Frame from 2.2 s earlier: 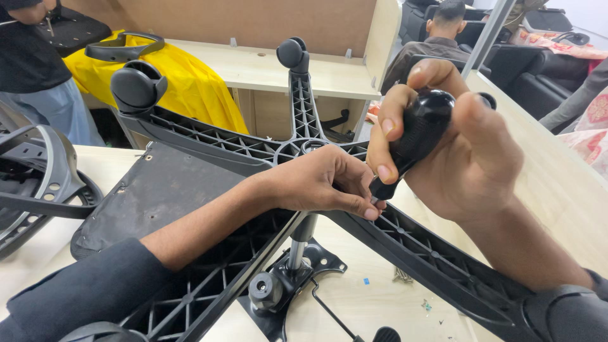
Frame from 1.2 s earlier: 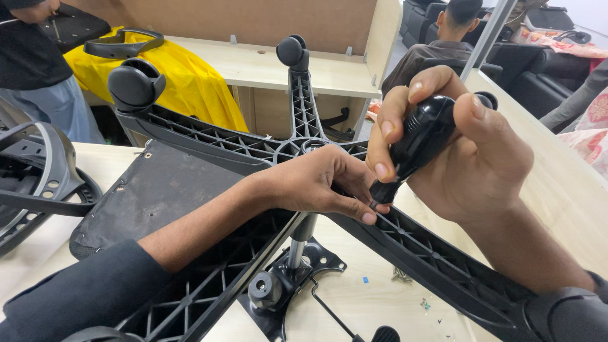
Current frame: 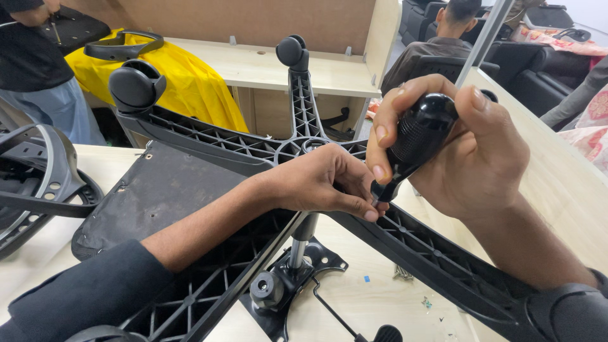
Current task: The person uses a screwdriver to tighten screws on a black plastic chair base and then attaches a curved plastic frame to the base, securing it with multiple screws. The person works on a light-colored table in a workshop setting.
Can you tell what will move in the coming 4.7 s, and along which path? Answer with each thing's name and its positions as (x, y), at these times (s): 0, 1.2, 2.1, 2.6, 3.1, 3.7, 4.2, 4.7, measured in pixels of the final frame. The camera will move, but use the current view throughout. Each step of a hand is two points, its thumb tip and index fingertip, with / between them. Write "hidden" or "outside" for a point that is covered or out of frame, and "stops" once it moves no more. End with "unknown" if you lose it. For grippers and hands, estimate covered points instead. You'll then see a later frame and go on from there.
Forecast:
left hand: (372, 222)/(380, 212) (369, 220)/(383, 206) (370, 223)/(379, 212) (369, 219)/(376, 208) (367, 218)/(370, 208) (368, 219)/(362, 210) (367, 220)/(379, 207) (369, 221)/(375, 209)
right hand: (477, 88)/(405, 109) (470, 87)/(398, 111) (470, 92)/(401, 114) (468, 91)/(395, 106) (466, 94)/(394, 110) (469, 94)/(408, 105) (461, 113)/(406, 100) (463, 108)/(411, 93)

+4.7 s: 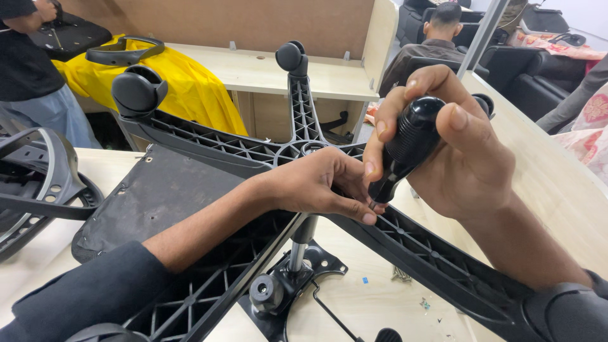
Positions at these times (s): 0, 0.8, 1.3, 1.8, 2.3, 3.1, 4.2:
black-handled screwdriver: (405, 147) (402, 146) (404, 149) (403, 149) (399, 152) (397, 152) (409, 159)
right hand: (458, 110)/(408, 96) (464, 103)/(399, 100) (453, 114)/(405, 97) (455, 118)/(411, 105) (452, 121)/(406, 106) (447, 118)/(394, 108) (457, 112)/(407, 108)

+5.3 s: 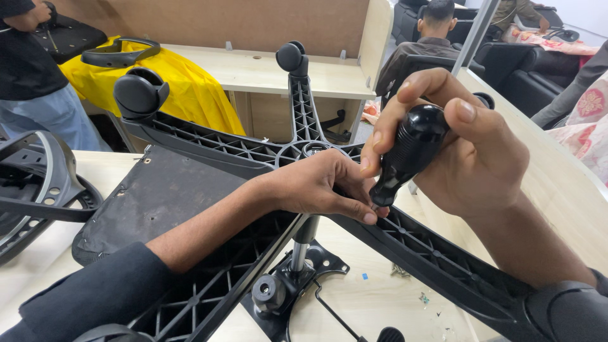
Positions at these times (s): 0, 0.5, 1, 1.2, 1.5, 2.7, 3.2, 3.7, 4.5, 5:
black-handled screwdriver: (409, 154) (408, 153) (407, 150) (405, 152) (407, 149) (444, 225) (360, 259) (309, 231) (308, 188) (304, 153)
black five-leg chair base with gas lift: (311, 154) (311, 154) (311, 154) (311, 154) (311, 154) (311, 154) (306, 151) (288, 154) (277, 132) (281, 79)
left hand: (372, 223)/(375, 217) (370, 223)/(373, 218) (374, 223)/(375, 216) (375, 222)/(371, 213) (374, 222)/(377, 212) (253, 189)/(257, 188) (309, 242)/(290, 227) (291, 234)/(280, 233) (306, 209)/(294, 209) (296, 177)/(282, 176)
right hand: (467, 111)/(407, 101) (466, 106)/(401, 102) (464, 122)/(404, 105) (453, 137)/(398, 101) (459, 118)/(398, 99) (413, 207)/(412, 190) (323, 237)/(335, 209) (278, 221)/(286, 216) (275, 186)/(276, 178) (264, 140)/(274, 139)

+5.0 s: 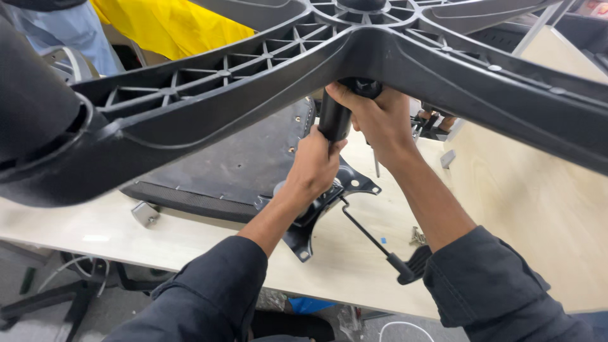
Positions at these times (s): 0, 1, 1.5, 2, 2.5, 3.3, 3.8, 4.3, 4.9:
black-handled screwdriver: (368, 109) (237, 71) (223, 59) (152, 142) (162, 167) (160, 179) (150, 189) (143, 193) (112, 126)
black five-leg chair base with gas lift: (361, 19) outside outside outside stops
black perforated loop armrest: (62, 65) (62, 65) (62, 65) outside outside outside outside outside outside
black perforated loop armrest: (94, 129) (94, 129) (94, 129) (94, 129) (94, 129) (94, 129) (94, 129) (94, 129) (72, 108)
left hand: (344, 139)/(328, 136) (234, 100)/(226, 102) (221, 94)/(209, 84) (103, 124)/(92, 138) (108, 122)/(111, 137) (34, 168)/outside (27, 190)/(34, 194) (40, 173)/(41, 175) (20, 169)/(10, 174)
right hand: (328, 87)/(337, 89) (202, 50)/(214, 57) (200, 54)/(215, 36) (136, 148)/(149, 143) (113, 161)/(129, 165) (109, 167)/(122, 174) (96, 179)/(111, 184) (90, 173)/(108, 180) (92, 132)/(105, 116)

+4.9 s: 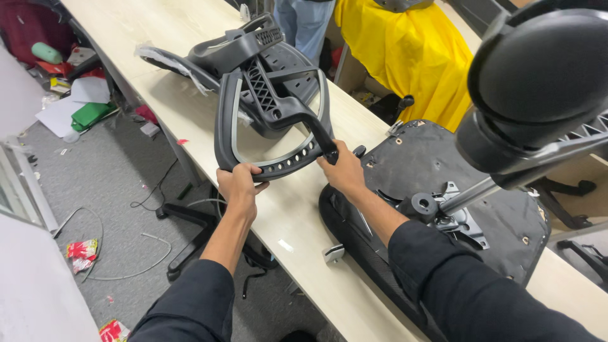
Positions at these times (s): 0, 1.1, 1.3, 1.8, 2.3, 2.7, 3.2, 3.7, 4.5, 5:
black-handled screwdriver: (334, 159) (341, 128) (343, 128) (350, 135) (345, 152) (324, 174) (312, 287) (380, 321) outside outside
black perforated loop armrest: (271, 125) (251, 145) (246, 144) (219, 132) (215, 190) (206, 223) (208, 283) outside hidden hidden
black perforated loop armrest: (302, 116) (302, 95) (303, 92) (304, 99) (339, 126) (328, 138) (490, 322) stops
left hand: (254, 170)/(242, 166) (219, 185)/(216, 182) (204, 178)/(204, 176) (153, 157)/(170, 148) (141, 208)/(134, 205) (144, 259)/(143, 256) (142, 299)/(148, 291) (229, 321)/(247, 323) outside outside
right hand: (318, 159)/(331, 144) (322, 125)/(337, 120) (323, 123)/(341, 117) (329, 133)/(347, 125) (332, 154)/(343, 147) (311, 174)/(330, 158) (276, 237)/(281, 249) (356, 277)/(368, 270) outside outside

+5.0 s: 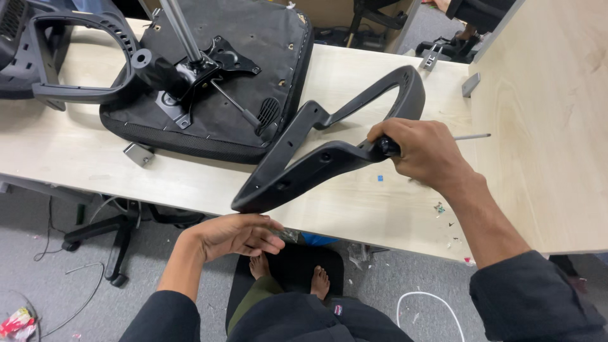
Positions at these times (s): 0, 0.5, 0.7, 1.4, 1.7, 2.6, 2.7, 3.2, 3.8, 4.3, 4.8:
black-handled screwdriver: (413, 144) (426, 170) (421, 167) (478, 139) (420, 144) (354, 157) (350, 162) (339, 181) (333, 184) (336, 187) (332, 190)
black perforated loop armrest: (333, 143) (360, 135) (354, 132) (348, 124) (345, 129) (347, 129) (349, 129) (353, 130) stops
left hand: (269, 216)/(281, 230) (310, 181)/(301, 177) (337, 210)/(329, 196) (360, 189)/(345, 174) (364, 194)/(343, 174) (303, 175)/(308, 162) (301, 180)/(308, 165) (314, 181)/(320, 164) (325, 190)/(311, 180) (323, 181)/(327, 189) (323, 174)/(324, 185)
right hand: (391, 147)/(373, 138) (404, 163)/(388, 159) (401, 161)/(387, 153) (463, 106)/(481, 108) (425, 115)/(435, 128) (380, 134)/(374, 146) (377, 141)/(370, 152) (359, 171)/(352, 177) (323, 177)/(333, 178) (328, 185)/(345, 188) (323, 195)/(336, 178)

